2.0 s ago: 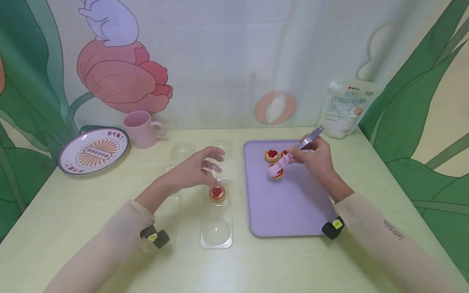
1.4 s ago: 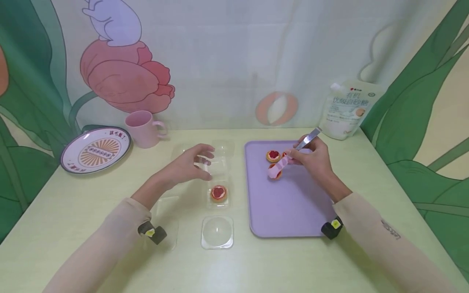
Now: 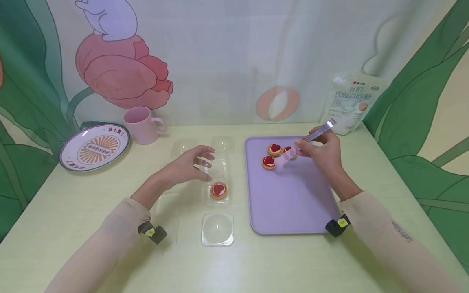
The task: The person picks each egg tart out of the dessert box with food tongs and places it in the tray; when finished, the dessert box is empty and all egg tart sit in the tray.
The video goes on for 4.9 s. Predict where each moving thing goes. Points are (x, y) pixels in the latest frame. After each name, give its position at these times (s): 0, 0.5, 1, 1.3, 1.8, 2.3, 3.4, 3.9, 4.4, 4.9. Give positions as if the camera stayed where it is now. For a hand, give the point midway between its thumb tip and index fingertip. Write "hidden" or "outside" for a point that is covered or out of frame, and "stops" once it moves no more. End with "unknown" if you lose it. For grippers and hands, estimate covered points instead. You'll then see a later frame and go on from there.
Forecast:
metal tongs with pink tips: (303, 144) (293, 140) (287, 139) (290, 142) (284, 139) (286, 139) (296, 123) (293, 126) (291, 126) (297, 118)
clear square plastic box base: (216, 167) (216, 168) (216, 168) (217, 169) (216, 169) (216, 169) (215, 169) (215, 169) (203, 164) (193, 166)
right hand: (297, 139) (288, 136) (280, 138) (282, 140) (275, 139) (278, 138) (289, 122) (286, 126) (282, 126) (288, 118)

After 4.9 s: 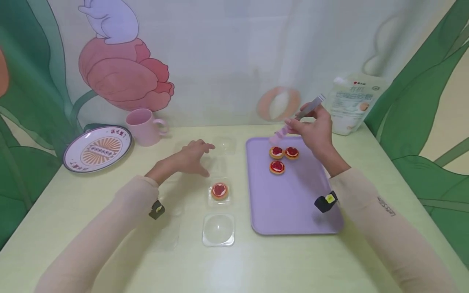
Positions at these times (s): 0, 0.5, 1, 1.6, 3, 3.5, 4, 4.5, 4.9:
metal tongs with pink tips: (297, 119) (304, 116) (281, 134) (270, 145) (251, 156) (277, 131) (300, 145) (305, 145) (315, 139)
egg tart with red topping: (220, 190) (220, 190) (220, 190) (225, 184) (239, 185) (276, 153) (295, 164) (292, 168) (292, 169)
clear square plastic box base: (219, 194) (219, 194) (219, 193) (224, 187) (236, 193) (233, 188) (226, 188) (216, 181) (214, 182)
clear square plastic box base: (194, 167) (185, 169) (176, 171) stops
left hand: (213, 160) (212, 163) (219, 189) (221, 183) (236, 189) (231, 185) (227, 183) (216, 173) (213, 173)
right hand: (289, 118) (294, 118) (280, 129) (263, 144) (258, 155) (299, 130) (309, 142) (307, 143) (315, 137)

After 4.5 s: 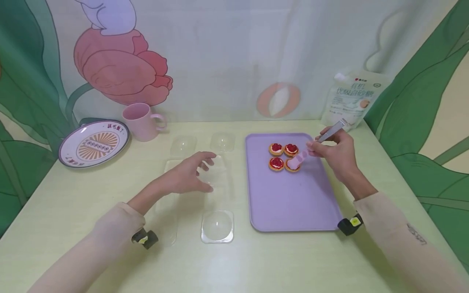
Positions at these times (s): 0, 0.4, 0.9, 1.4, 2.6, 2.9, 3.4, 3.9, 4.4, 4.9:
metal tongs with pink tips: (316, 144) (328, 138) (353, 129) (361, 137) (349, 180) (347, 187) stops
clear square plastic box base: (215, 177) (213, 179) (216, 189) stops
left hand: (216, 169) (212, 170) (219, 180) (217, 181) (213, 181) (214, 182) (199, 171) (203, 179) (200, 179) (204, 186)
right hand: (307, 140) (315, 134) (335, 124) (340, 138) (343, 170) (332, 162) (297, 142) (284, 149) (275, 155) (236, 172)

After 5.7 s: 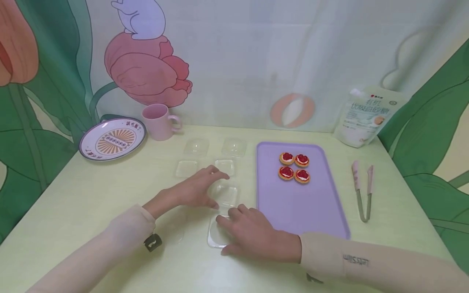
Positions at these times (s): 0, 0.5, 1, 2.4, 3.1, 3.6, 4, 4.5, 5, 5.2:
clear square plastic box base: (226, 195) (223, 193) (222, 183) (239, 182) (241, 179) (240, 180) (237, 182) (233, 193) (226, 195) (226, 196)
clear domed plastic lid: (221, 231) (224, 234) (235, 207) (242, 177) (242, 174) (240, 174) (238, 176) (233, 189) (226, 191) (226, 192)
left hand: (224, 189) (221, 186) (222, 179) (236, 167) (235, 169) (235, 169) (234, 172) (231, 185) (226, 188) (221, 186)
right hand: (223, 230) (226, 230) (239, 198) (245, 172) (249, 169) (247, 169) (242, 172) (236, 185) stops

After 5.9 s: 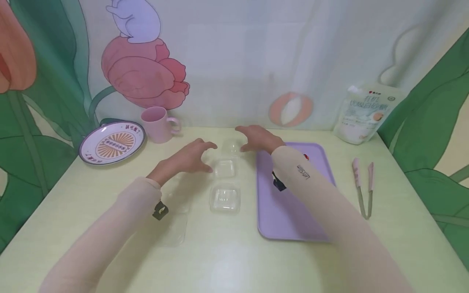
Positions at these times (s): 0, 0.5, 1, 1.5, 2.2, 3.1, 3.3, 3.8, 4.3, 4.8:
clear square plastic box base: (224, 168) (224, 168) (223, 166) (219, 157) (226, 157) (231, 154) (230, 149) (228, 154) (228, 164) (224, 164)
clear domed plastic lid: (232, 147) (232, 147) (233, 144) (235, 133) (230, 151) (231, 149) (230, 144) (228, 150) (227, 160) (223, 161)
left hand: (216, 159) (223, 163) (219, 156) (216, 149) (228, 144) (228, 144) (228, 142) (227, 149) (219, 149) (180, 154)
right hand: (240, 140) (234, 146) (240, 144) (243, 131) (242, 145) (238, 144) (236, 141) (233, 150) (237, 151) (213, 130)

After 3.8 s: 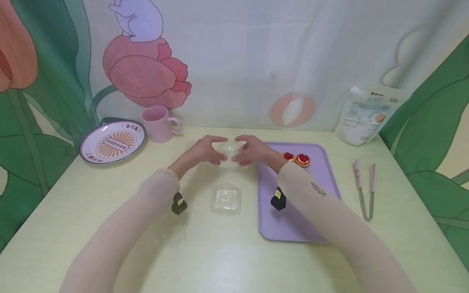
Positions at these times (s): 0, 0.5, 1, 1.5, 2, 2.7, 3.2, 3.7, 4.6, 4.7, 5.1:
clear square plastic box base: (229, 155) (229, 164) stops
clear domed plastic lid: (229, 151) (229, 160) (225, 162) stops
clear square plastic box base: hidden hidden (187, 170) (187, 170) (187, 170) (187, 169) (188, 168) (188, 164) (207, 149) (209, 148) (213, 145)
clear domed plastic lid: hidden hidden (195, 149) (193, 149) (193, 147) (194, 143) (199, 126) (200, 122) (211, 144) stops
left hand: (228, 149) (221, 149) (181, 154) (186, 160) (187, 160) (188, 162) (189, 162) (189, 155) (206, 136) stops
right hand: (234, 150) (238, 151) (214, 130) (198, 141) (195, 144) (199, 145) (201, 127) (206, 123) (220, 138) stops

